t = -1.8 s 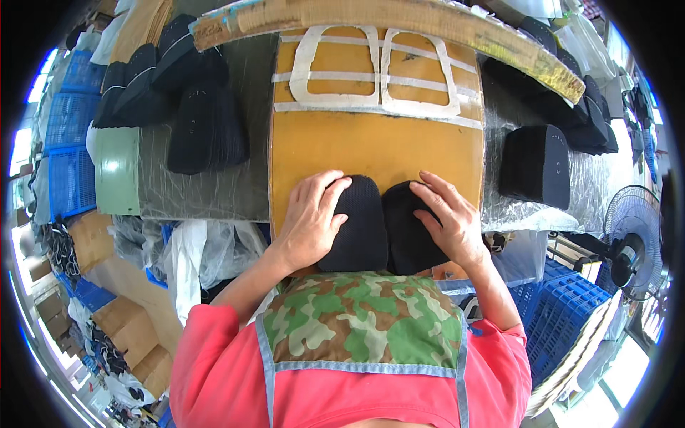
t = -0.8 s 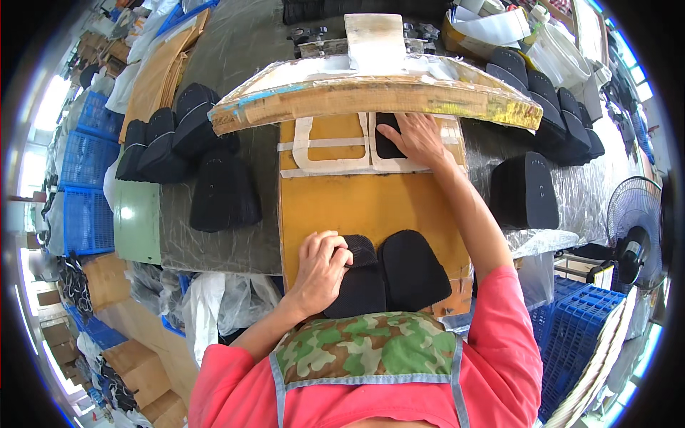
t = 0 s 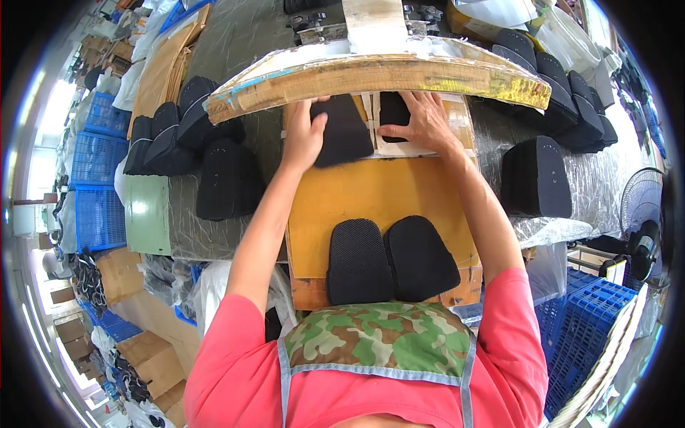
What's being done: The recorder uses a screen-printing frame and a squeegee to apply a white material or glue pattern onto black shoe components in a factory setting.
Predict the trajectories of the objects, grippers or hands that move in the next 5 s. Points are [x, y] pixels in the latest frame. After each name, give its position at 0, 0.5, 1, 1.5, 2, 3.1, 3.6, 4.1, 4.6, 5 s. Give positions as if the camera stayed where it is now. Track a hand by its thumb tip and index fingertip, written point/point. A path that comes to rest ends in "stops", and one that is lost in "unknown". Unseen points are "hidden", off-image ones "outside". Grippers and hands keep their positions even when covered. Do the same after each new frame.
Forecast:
wooden screen-printing frame: [377, 62] [377, 62] [377, 62] [377, 62] [377, 62] [361, 110] [345, 107] [351, 107] [343, 106] [361, 105]
squeegee: [375, 26] [375, 26] [375, 26] [375, 26] [375, 26] [375, 26] [386, 130] [364, 119] [333, 125] [376, 42]
left hand: [325, 119]/[326, 100] [347, 109]/[339, 82] [353, 111]/[340, 86] [378, 118]/[365, 87] [345, 103]/[345, 85] [286, 174]/[290, 167] [293, 177]/[293, 172] [294, 179]/[294, 172] [295, 178]/[294, 171] [290, 171]/[293, 162]
right hand: [380, 128]/[399, 84] [389, 115]/[404, 87] [388, 114]/[402, 84] [388, 114]/[402, 81] [403, 106]/[409, 89] [403, 111]/[395, 85] [415, 119]/[403, 114] [386, 122]/[379, 112] [360, 113]/[347, 107] [392, 23]/[385, 13]

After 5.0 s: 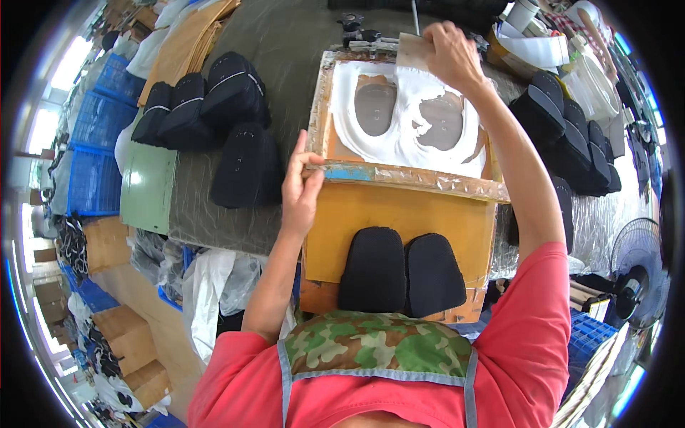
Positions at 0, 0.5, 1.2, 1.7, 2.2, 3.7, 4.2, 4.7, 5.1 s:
wooden screen-printing frame: [407, 120] [422, 83] [411, 81] stops
black fabric shoe piece: [431, 134] [431, 134] [502, 173] [542, 199] [557, 208] stops
black fabric shoe piece: [369, 127] [369, 127] [357, 127] [263, 155] [223, 173] [236, 167] stops
black fabric shoe piece: [433, 274] [433, 274] [433, 274] [433, 274] [433, 274] [431, 137] stops
black fabric shoe piece: [374, 270] [374, 270] [374, 270] [374, 270] [374, 270] [369, 270] [350, 206] [373, 129] [370, 133]
left hand: [314, 171]/[318, 163] [246, 91]/[263, 63] [332, 115]/[332, 107] [237, 154]/[234, 141] [202, 169]/[204, 159] [359, 251]/[364, 242] [331, 181]/[335, 169] [373, 109]/[368, 95] [381, 119]/[371, 96]
right hand: [435, 43]/[431, 32] [460, 167]/[453, 152] [531, 179]/[535, 161] [564, 205]/[565, 190] [460, 250]/[461, 214] [412, 121]/[425, 108] [408, 139]/[431, 108] [417, 128]/[436, 109] [421, 133]/[434, 108]

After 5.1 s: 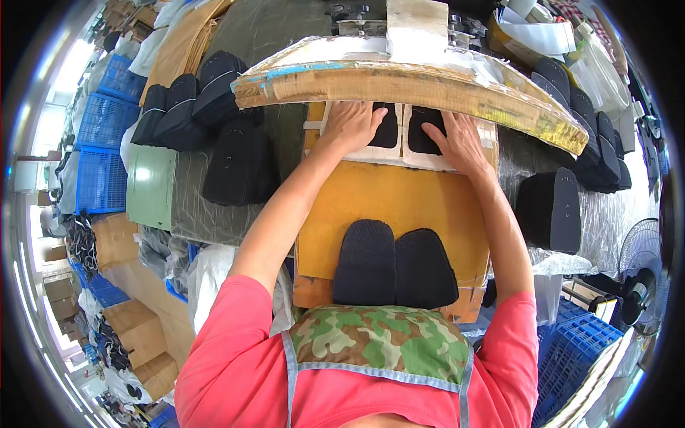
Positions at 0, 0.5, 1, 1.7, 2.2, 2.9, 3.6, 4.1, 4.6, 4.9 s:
wooden screen-printing frame: [413, 71] [413, 71] [413, 71] [422, 71] [412, 113] [409, 110] [393, 108] [397, 101] [419, 71] [419, 71]
squeegee: [417, 29] [417, 29] [417, 29] [417, 29] [417, 29] [457, 71] [376, 120] [420, 41] [429, 32] [429, 32]
left hand: [383, 110]/[372, 86] [402, 119]/[389, 91] [380, 106]/[372, 89] [239, 94]/[252, 60] [313, 169]/[314, 165] [317, 167]/[317, 163] [314, 171]/[313, 167] [284, 155]/[292, 142] [267, 99]/[277, 83] [344, 109]/[345, 95]
right hand: [425, 124]/[439, 98] [428, 122]/[440, 100] [427, 121]/[442, 98] [445, 145]/[446, 128] [453, 74]/[453, 44] [463, 82]/[459, 69] [400, 110]/[388, 101] [459, 32]/[446, 7] [457, 125]/[457, 113] [456, 125]/[459, 115]

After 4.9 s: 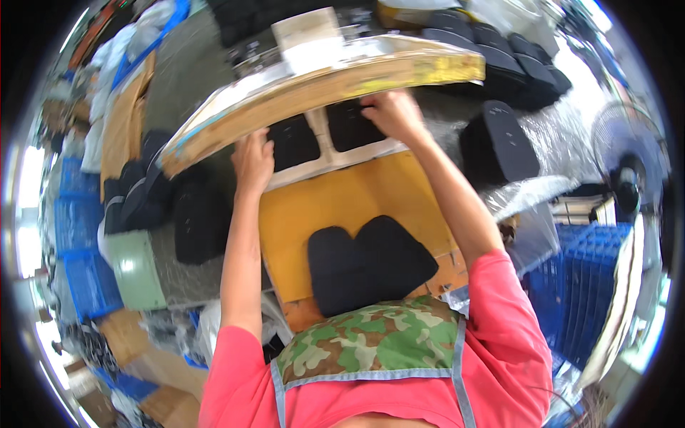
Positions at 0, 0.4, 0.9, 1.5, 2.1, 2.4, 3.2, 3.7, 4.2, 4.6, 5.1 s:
wooden screen-printing frame: [319, 79] [319, 79] [319, 79] [319, 79] [319, 79] [319, 79] [319, 79] [319, 79] [319, 79] [319, 79] [283, 124]
black fabric shoe piece: [355, 124] [518, 130] [507, 131] stops
black fabric shoe piece: [289, 143] [285, 142] [176, 242] [197, 224] [190, 226] stops
black fabric shoe piece: [395, 256] [395, 256] [395, 256] [393, 255] [376, 179] [362, 123] [354, 125] stops
black fabric shoe piece: [338, 270] [338, 270] [338, 270] [338, 270] [338, 270] [337, 272] [286, 226] [291, 144] [294, 143] [288, 146] [288, 146]
left hand: [268, 143]/[264, 130] [259, 144]/[256, 138] [156, 255]/[150, 247] [177, 230]/[178, 222] [309, 267]/[304, 243] [323, 263]/[319, 244] [259, 221]/[258, 209] [276, 123]/[270, 116] [301, 132]/[280, 113] [256, 134]/[253, 124] [192, 197]/[211, 168]
right hand: [368, 113]/[368, 103] [531, 131]/[531, 109] [519, 129]/[519, 110] [394, 243]/[377, 215] [379, 150]/[378, 141] [351, 95]/[352, 80] [329, 125]/[328, 99] [333, 149]/[339, 94] [333, 145]/[338, 93] [341, 119]/[342, 97] [361, 199]/[344, 189]

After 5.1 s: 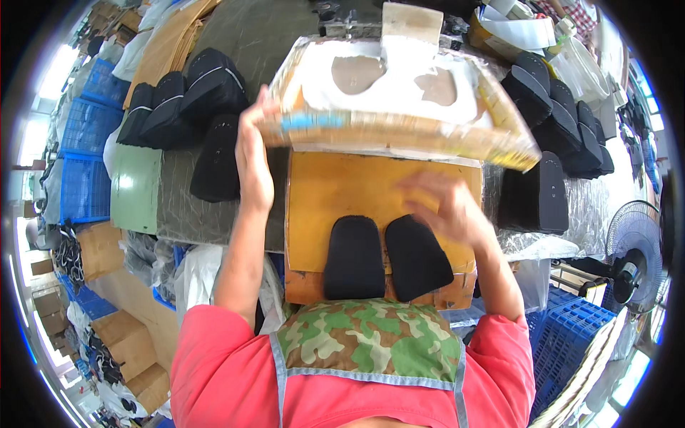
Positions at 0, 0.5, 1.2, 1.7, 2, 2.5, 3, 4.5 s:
wooden screen-printing frame: [398, 96] [387, 102] [368, 100] [363, 100] [387, 103] [375, 56] [405, 66] [405, 66]
squeegee: [411, 34] [411, 64] [385, 107] [358, 117] [412, 50] [408, 29] stops
black fabric shoe piece: [416, 122] [416, 122] [416, 122] [416, 122] [416, 122] [416, 122] [426, 127] [555, 194]
black fabric shoe piece: [350, 116] [350, 116] [350, 116] [350, 116] [350, 116] [350, 116] [358, 116] [228, 159]
left hand: [246, 128]/[276, 105] [301, 165]/[303, 162] [298, 168]/[301, 165] [300, 166]/[303, 163] [305, 161]/[309, 159] [223, 82]/[244, 55] [333, 104]/[335, 91] [197, 160]/[205, 146]
right hand: [414, 198]/[404, 182] [423, 69]/[417, 56] [397, 116]/[399, 103] [382, 108]/[371, 101] [426, 53]/[421, 41] [448, 181]/[436, 159] [445, 122]/[448, 114] [422, 249]/[416, 214]

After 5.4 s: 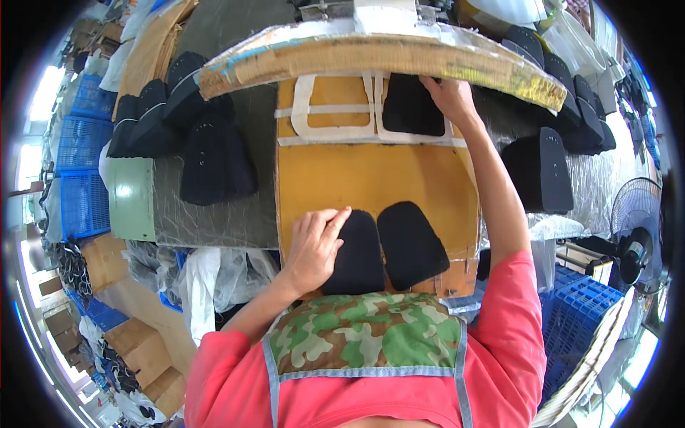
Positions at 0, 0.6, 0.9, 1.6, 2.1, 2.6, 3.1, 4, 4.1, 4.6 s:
wooden screen-printing frame: [383, 47] [383, 47] [383, 47] [383, 47] [383, 47] [383, 47] [343, 63] [358, 85] stops
squeegee: [385, 15] [385, 15] [385, 15] [385, 15] [385, 15] [385, 15] [385, 15] [409, 44] [410, 43] [328, 40]
black fabric shoe piece: [413, 105] [402, 104] [400, 102] [400, 102] [400, 102] [400, 102] hidden hidden hidden hidden
black fabric shoe piece: [351, 251] [352, 247] [319, 203] [339, 102] [335, 102] [334, 102] hidden hidden hidden hidden
left hand: [336, 243]/[348, 210] [338, 242]/[352, 226] [296, 179]/[302, 162] [340, 91]/[332, 64] [344, 97]/[335, 69] [332, 89]/[324, 65] [214, 132]/[233, 102] [286, 157]/[287, 155] stops
right hand: [421, 77]/[426, 65] [383, 88]/[395, 71] [374, 114]/[395, 65] [378, 105]/[400, 69] [381, 99]/[397, 69] [387, 94]/[397, 71] [400, 168]/[389, 147] [420, 57]/[410, 49] [416, 53]/[408, 46] [343, 46]/[337, 41]

